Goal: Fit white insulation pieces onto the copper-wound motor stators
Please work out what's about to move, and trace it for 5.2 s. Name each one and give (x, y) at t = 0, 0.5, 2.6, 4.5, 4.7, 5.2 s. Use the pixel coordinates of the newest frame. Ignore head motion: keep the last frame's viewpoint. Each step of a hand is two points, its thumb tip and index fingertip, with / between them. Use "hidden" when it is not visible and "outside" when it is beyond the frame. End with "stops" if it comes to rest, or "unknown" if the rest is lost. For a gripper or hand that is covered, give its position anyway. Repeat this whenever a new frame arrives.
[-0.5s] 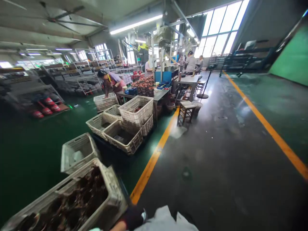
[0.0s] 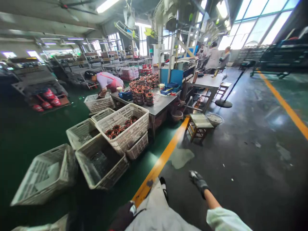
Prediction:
paper cup of white insulation sleeves: hidden (165, 79) (157, 86) (158, 90) stops
right hand: (190, 166)/(189, 168) (193, 117)/(192, 121) (162, 94)/(161, 95) unknown

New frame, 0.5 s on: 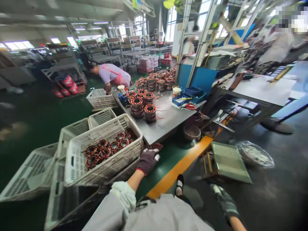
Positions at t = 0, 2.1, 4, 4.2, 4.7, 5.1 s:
copper-wound motor stator: hidden (161, 100) (163, 101) (163, 101) (162, 100) (172, 113)
paper cup of white insulation sleeves: (177, 92) (168, 93) (169, 98) stops
left hand: (158, 155)/(158, 150) (167, 104)/(164, 101) unknown
right hand: (215, 184)/(210, 187) (174, 104)/(172, 105) unknown

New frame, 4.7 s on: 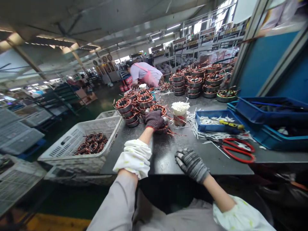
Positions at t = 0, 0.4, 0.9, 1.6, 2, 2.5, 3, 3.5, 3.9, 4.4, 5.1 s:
copper-wound motor stator: (157, 114) (162, 145) (163, 146) (164, 144) (163, 142) (163, 142) (158, 146) (160, 144) (165, 149) stops
red-handled scissors: (236, 149) (236, 149) (236, 149) (236, 149) (236, 149) (210, 143) (196, 136) stops
yellow and black utility knife: (230, 124) (230, 124) (230, 124) (230, 124) (226, 113) (227, 116) stops
thin white insulation sleeve: hidden hidden hidden hidden hidden hidden hidden hidden hidden (183, 152) (176, 156)
left hand: (166, 117)/(161, 114) (166, 156)/(164, 150) (152, 155)/(153, 149) (163, 153)/(166, 148) (164, 151)/(167, 146) (165, 152)/(167, 147) (159, 155)/(162, 151) (161, 152)/(164, 148) (165, 159)/(170, 154) (168, 159)/(170, 152) (170, 153)/(167, 146)
right hand: (177, 158)/(175, 156) (176, 154)/(174, 144) (182, 143)/(181, 136) (200, 130)/(200, 126) (221, 127)/(224, 124) (214, 148)/(212, 138) unknown

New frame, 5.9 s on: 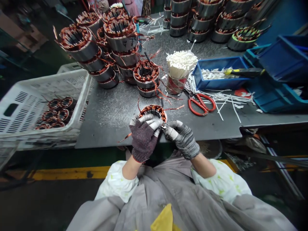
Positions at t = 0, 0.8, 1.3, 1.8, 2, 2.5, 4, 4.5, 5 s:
copper-wound motor stator: (152, 119) (152, 119) (152, 118) (160, 125) (157, 124) (157, 127) (152, 120) stops
thin white insulation sleeve: (164, 127) (167, 130) (160, 128) (183, 125) (167, 121) (180, 118) hidden (167, 101) (168, 101)
left hand: (158, 128)/(161, 123) (161, 131)/(163, 124) (156, 131)/(157, 127) (154, 139)/(156, 132) (156, 137)/(158, 134) (156, 141)/(161, 138) (153, 133)/(160, 126) (155, 130)/(159, 124) (155, 127)/(153, 117)
right hand: (164, 127)/(166, 129) (173, 129)/(172, 130) (168, 131)/(164, 135) (169, 132)/(163, 127) (165, 131)/(160, 131) (170, 135)/(166, 131) (211, 46)/(199, 58) (182, 159)/(181, 160) (163, 133)/(164, 133)

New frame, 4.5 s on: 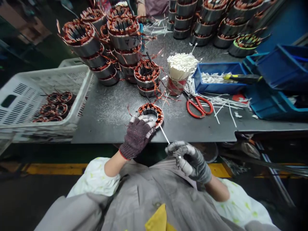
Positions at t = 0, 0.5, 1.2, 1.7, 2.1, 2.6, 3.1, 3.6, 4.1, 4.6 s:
copper-wound motor stator: (150, 116) (150, 118) (148, 117) (150, 119) (148, 119) (150, 119) (157, 123) (149, 122) (147, 120) (149, 118)
thin white insulation sleeve: (165, 101) (166, 101) (166, 102) (168, 105) (169, 101) (169, 102) (181, 112) (160, 96) (151, 95) (152, 91)
thin white insulation sleeve: (165, 134) (160, 132) (157, 130) (161, 132) (160, 132) (160, 131) (180, 146) (180, 118) (177, 106) (176, 102)
left hand: (152, 129)/(156, 123) (152, 126)/(151, 116) (155, 129)/(158, 121) (157, 135)/(161, 127) (156, 130)/(158, 124) (153, 131)/(155, 127) (145, 135)/(150, 129) (148, 135)/(156, 132) (151, 131)/(156, 126) (152, 130)/(154, 124)
right hand: (176, 159)/(175, 160) (160, 132)/(161, 132) (159, 131)/(161, 132) (159, 132)/(159, 130) unknown

